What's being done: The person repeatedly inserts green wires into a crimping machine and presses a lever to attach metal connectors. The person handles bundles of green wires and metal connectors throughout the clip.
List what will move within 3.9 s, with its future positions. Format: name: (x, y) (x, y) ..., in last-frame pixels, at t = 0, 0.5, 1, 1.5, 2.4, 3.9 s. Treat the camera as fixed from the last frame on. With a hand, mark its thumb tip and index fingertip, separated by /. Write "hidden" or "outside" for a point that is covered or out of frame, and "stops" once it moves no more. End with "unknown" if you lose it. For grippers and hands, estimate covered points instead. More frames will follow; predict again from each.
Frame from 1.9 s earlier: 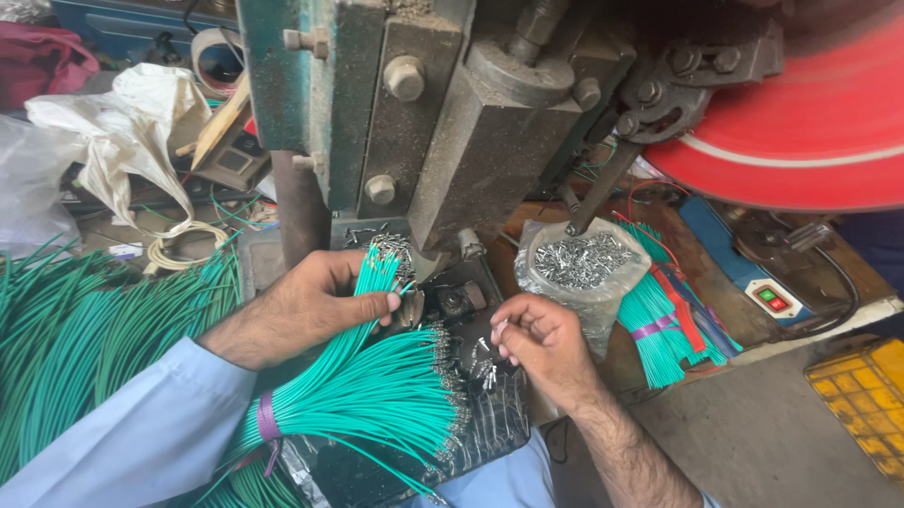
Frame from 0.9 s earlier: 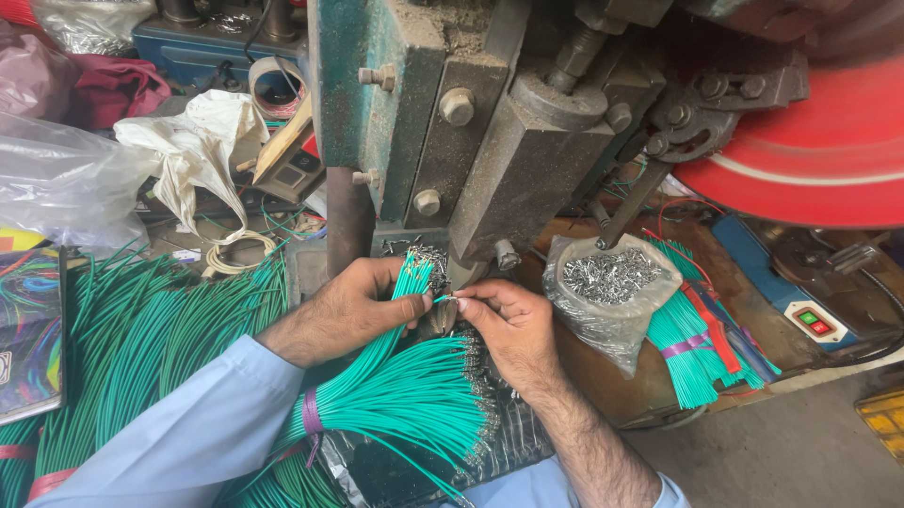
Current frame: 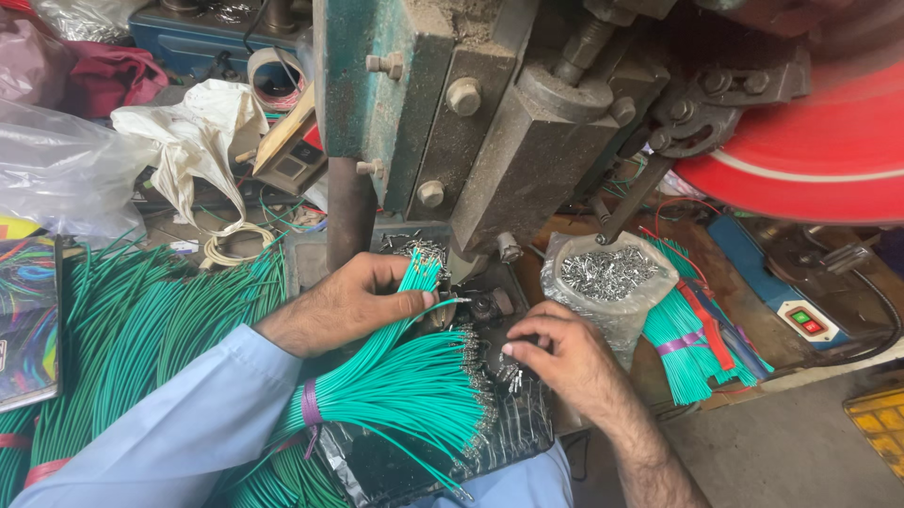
small metal connector: hidden (513, 323) (478, 312) (471, 319) (469, 326) (469, 329)
right hand: (511, 345)/(512, 332) (519, 328)/(516, 322) (486, 319)/(482, 307) (478, 328)/(475, 315) (475, 332)/(468, 320) (475, 335)/(470, 323)

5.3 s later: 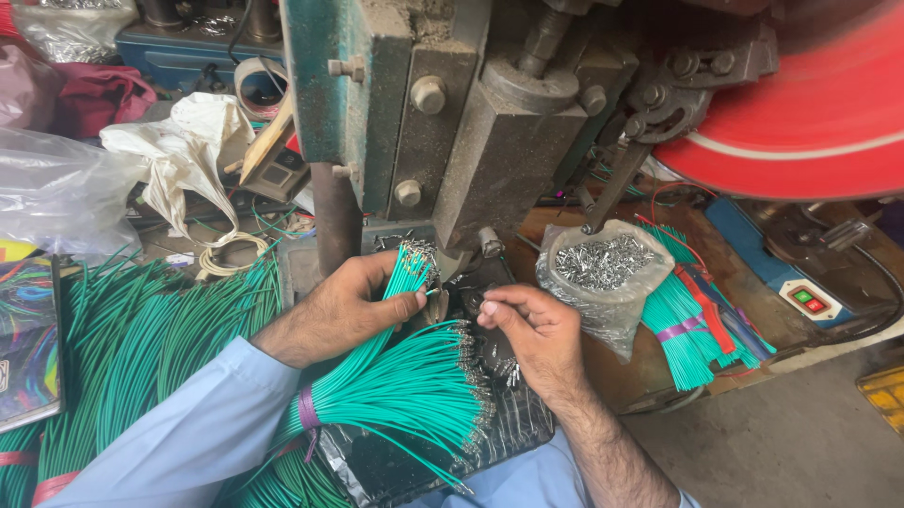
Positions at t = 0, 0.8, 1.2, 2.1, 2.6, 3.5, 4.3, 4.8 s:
small metal connector: (482, 299) (444, 289) hidden hidden hidden hidden hidden hidden
small metal connector: hidden hidden hidden (485, 295) (443, 291) (463, 307) stops
right hand: (491, 308)/(486, 296) (457, 294)/(451, 286) (456, 296)/(450, 290) (491, 300)/(484, 291) (458, 293)/(453, 289) (526, 360)/(517, 342) (509, 340)/(507, 335) (511, 327)/(504, 317)

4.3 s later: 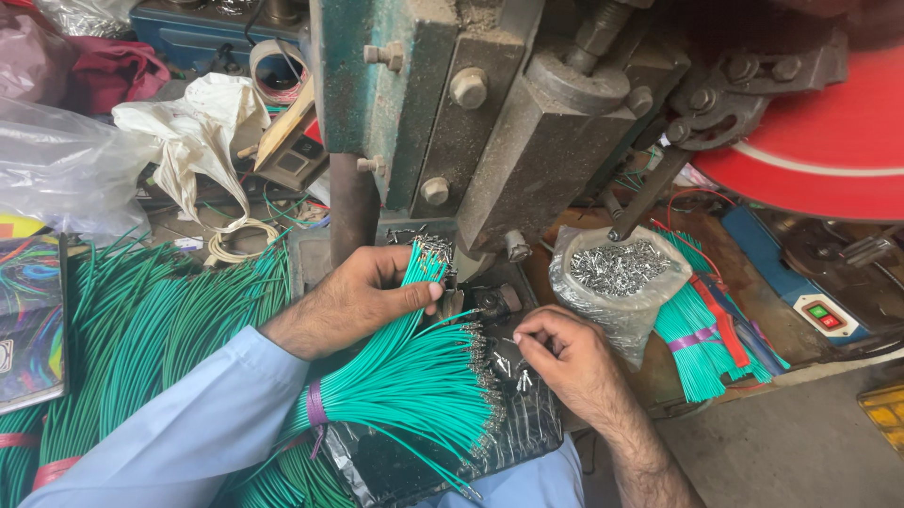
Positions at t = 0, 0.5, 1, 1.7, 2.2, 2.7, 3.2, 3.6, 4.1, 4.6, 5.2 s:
small metal connector: hidden (515, 322) (502, 317) (497, 318) (492, 327) stops
right hand: (518, 342)/(517, 337) (521, 330)/(515, 319) (512, 321)/(509, 308) (511, 324)/(506, 315) (500, 332)/(498, 323) stops

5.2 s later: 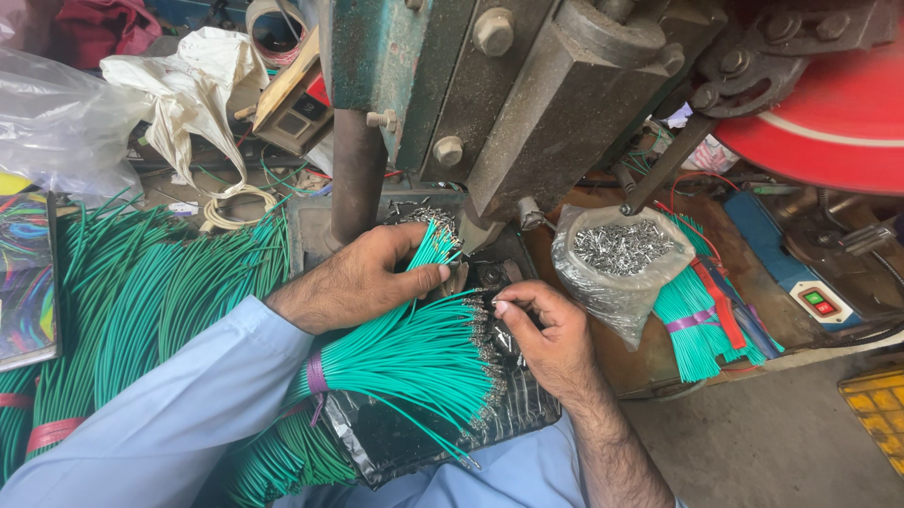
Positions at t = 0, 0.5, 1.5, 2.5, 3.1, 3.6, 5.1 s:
small metal connector: (494, 302) (494, 302) hidden (495, 303) (495, 303) (496, 303) (460, 260)

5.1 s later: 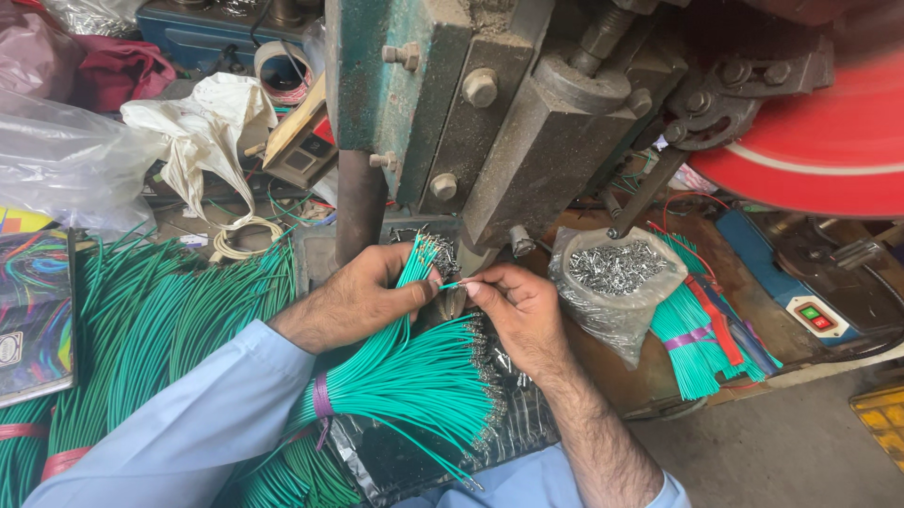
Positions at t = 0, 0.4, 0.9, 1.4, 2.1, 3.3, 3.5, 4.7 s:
small metal connector: (462, 284) (459, 284) (458, 286) (483, 307) (489, 314) hidden hidden hidden
left hand: (438, 288)/(444, 287) (433, 291)/(442, 289) (430, 290)/(434, 293) (429, 297)/(433, 307) (436, 307)/(440, 311) (441, 292)/(444, 294) (441, 293)/(444, 296) (444, 285)/(451, 277)
right hand: (472, 288)/(468, 283) (470, 286)/(465, 283) (471, 294)/(465, 285) (515, 349)/(511, 338) (524, 361)/(524, 352) (481, 286)/(475, 279) (475, 290)/(470, 282) (488, 293)/(484, 278)

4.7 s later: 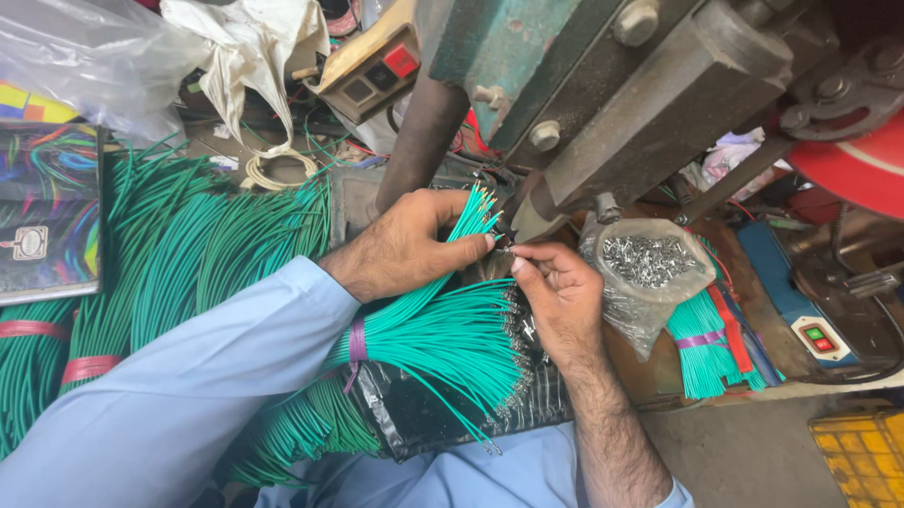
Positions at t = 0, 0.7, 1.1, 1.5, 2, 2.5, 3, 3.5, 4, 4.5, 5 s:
small metal connector: (504, 250) (495, 249) (492, 250) (492, 253) (504, 250) (499, 250) (495, 250) (491, 250) (499, 269) (520, 276) (525, 279)
left hand: (485, 248)/(490, 242) (481, 244)/(487, 241) (481, 257)/(488, 254) (480, 256)/(486, 255) (482, 247)/(477, 256) (473, 257)/(474, 260) (482, 254)/(481, 261) (479, 254)/(474, 264) stops
right hand: (517, 264)/(515, 250) (511, 257)/(506, 248) (507, 257)/(501, 250) (504, 258)/(500, 250) (515, 251)/(512, 235) (509, 249)/(510, 246) (503, 256)/(502, 251) (499, 259)/(497, 251) (507, 277)/(503, 263) (532, 330)/(529, 313) (530, 299)/(533, 293)

